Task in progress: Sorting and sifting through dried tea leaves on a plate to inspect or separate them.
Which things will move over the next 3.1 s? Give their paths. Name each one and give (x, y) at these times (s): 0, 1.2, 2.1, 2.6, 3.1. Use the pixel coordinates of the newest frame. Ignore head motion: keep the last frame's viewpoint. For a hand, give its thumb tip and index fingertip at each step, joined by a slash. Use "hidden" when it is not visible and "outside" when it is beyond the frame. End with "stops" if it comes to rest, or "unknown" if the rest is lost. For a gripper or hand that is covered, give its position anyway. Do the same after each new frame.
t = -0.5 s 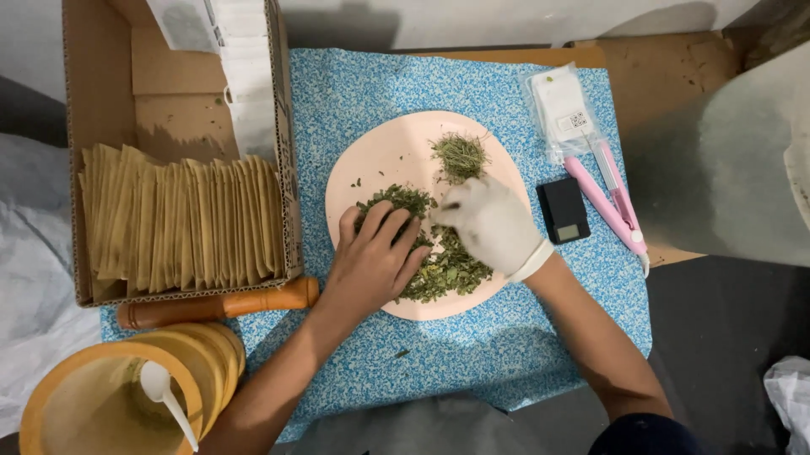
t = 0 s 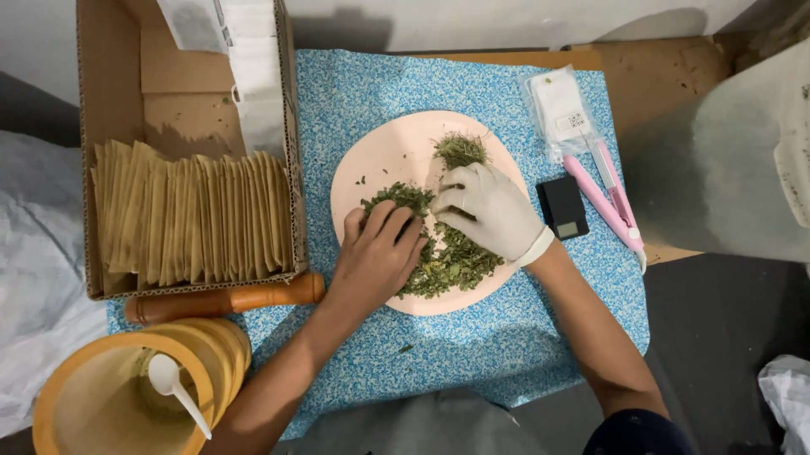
left hand: (424, 238)/(416, 224) (426, 240)/(419, 224) (445, 267)/(437, 241) (461, 276)/(455, 243) (443, 262)/(429, 244)
right hand: (439, 215)/(439, 210) (446, 178)/(460, 184) (472, 202)/(470, 199) (465, 222)/(471, 211) (475, 221)/(466, 212)

